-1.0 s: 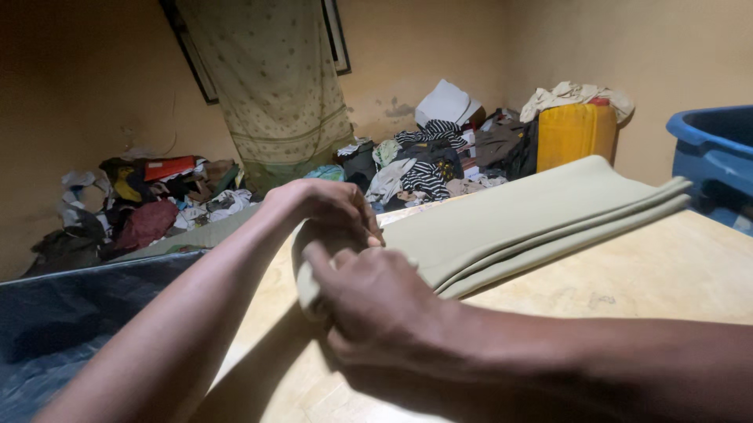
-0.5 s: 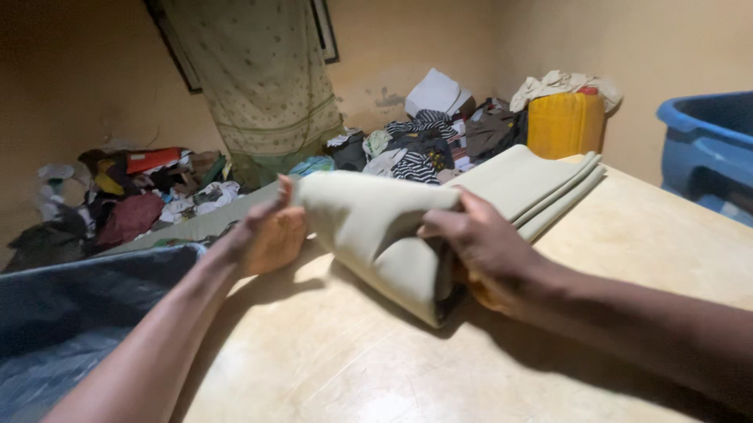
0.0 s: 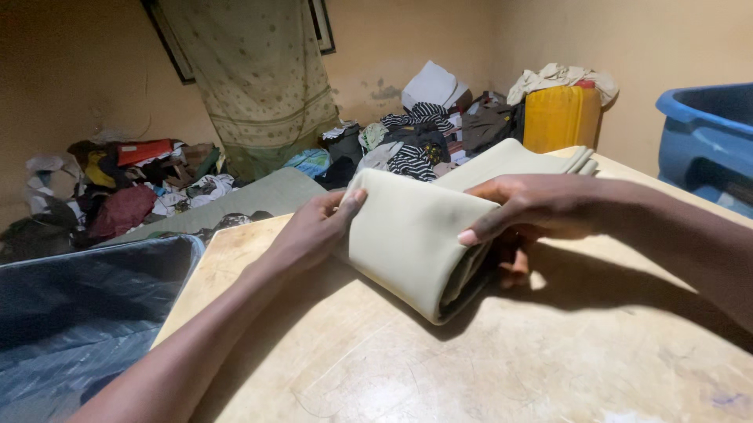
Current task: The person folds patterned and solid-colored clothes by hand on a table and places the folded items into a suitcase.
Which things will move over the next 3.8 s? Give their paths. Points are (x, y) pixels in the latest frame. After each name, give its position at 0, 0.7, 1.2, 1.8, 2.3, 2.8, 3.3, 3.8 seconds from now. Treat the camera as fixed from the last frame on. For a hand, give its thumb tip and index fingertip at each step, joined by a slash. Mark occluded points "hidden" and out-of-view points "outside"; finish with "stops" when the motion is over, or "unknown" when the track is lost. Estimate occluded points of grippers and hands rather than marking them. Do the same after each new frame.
pale olive-green garment: (429, 229) (474, 251) (481, 249) (455, 202) (452, 218) (453, 220) (441, 207) (421, 207)
left hand: (361, 192)/(373, 205) (407, 238)/(380, 285) (422, 332)/(442, 231) (403, 208)/(409, 193) (401, 199)/(377, 194) (392, 191)/(368, 176) (401, 245)/(405, 197) (375, 226)/(343, 216)
right hand: (463, 241)/(447, 235) (485, 226)/(476, 212) (496, 221)/(493, 217) (501, 176)/(476, 176) (490, 167)/(488, 191) (480, 185)/(473, 172) (496, 240)/(444, 196) (443, 163)/(439, 179)

